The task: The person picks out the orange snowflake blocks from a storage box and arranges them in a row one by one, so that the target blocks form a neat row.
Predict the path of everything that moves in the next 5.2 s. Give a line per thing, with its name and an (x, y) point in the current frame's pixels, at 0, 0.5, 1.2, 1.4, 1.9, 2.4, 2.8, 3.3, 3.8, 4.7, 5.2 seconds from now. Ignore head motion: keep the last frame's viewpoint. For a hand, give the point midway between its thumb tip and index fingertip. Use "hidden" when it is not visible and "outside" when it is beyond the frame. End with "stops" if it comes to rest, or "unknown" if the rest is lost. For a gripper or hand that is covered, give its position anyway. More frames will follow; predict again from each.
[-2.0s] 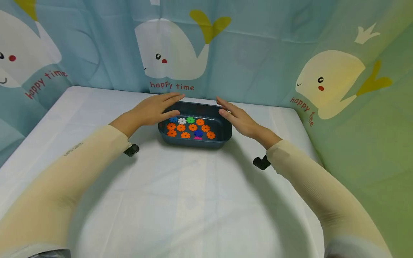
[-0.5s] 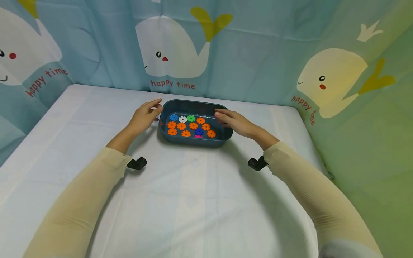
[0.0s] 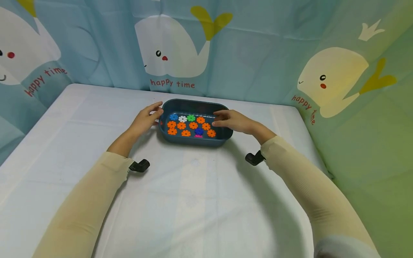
right hand: (221, 118) (220, 124) (220, 125) (220, 126) (218, 128) stops

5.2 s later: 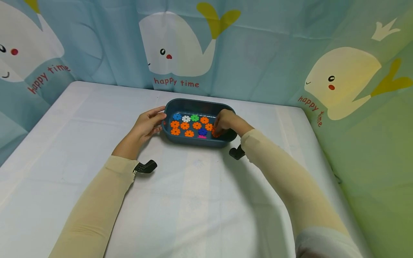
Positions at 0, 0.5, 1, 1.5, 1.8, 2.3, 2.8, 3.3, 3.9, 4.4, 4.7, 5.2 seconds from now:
orange snowflake block: (215, 133) (216, 131) (218, 128) (220, 123) (224, 120) (229, 119) (229, 117) (231, 117) (236, 115) (240, 114) (242, 116) (245, 119)
right hand: (223, 131) (225, 129) (226, 127) (229, 122) (232, 120) (238, 117) (239, 116) (241, 115) (245, 113) (250, 113) (251, 114) (253, 117)

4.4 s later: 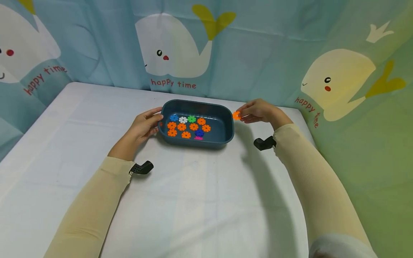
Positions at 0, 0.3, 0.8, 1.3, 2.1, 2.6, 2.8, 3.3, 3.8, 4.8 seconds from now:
orange snowflake block: (237, 115) (238, 117) (241, 120) (241, 123) stops
right hand: (246, 114) (247, 115) (250, 118) (251, 121) (250, 123) (251, 123) (251, 121) (239, 110) (219, 114) (214, 124)

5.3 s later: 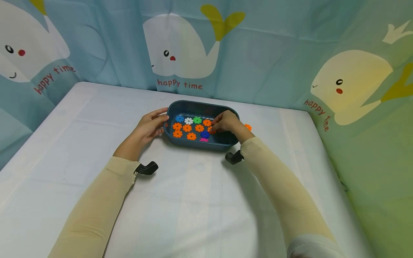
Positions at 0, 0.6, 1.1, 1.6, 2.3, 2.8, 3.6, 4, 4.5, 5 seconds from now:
orange snowflake block: (211, 130) (211, 130) (211, 129) (211, 129) (211, 130) (213, 127) (219, 122) (221, 120) (225, 118) (231, 117)
right hand: (220, 127) (219, 128) (220, 129) (220, 129) (220, 129) (222, 126) (229, 121) (232, 119) (236, 117) (241, 116)

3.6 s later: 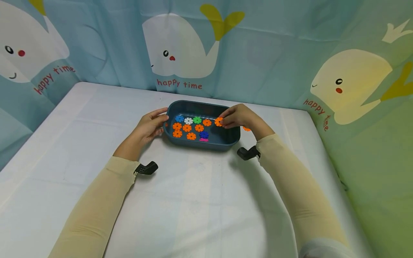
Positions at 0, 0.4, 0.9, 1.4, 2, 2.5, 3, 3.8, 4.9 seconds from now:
orange snowflake block: (219, 122) (221, 120) (225, 118) (231, 117) (235, 115) (237, 116) (240, 115) (246, 117) (253, 125)
right hand: (229, 120) (231, 119) (236, 117) (241, 115) (245, 114) (247, 114) (250, 114) (256, 115) (263, 122)

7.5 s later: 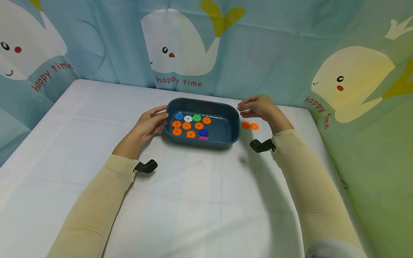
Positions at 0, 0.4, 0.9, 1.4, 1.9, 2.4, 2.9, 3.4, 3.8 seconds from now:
right hand: (247, 107) (228, 108) (218, 113) (217, 117) stops

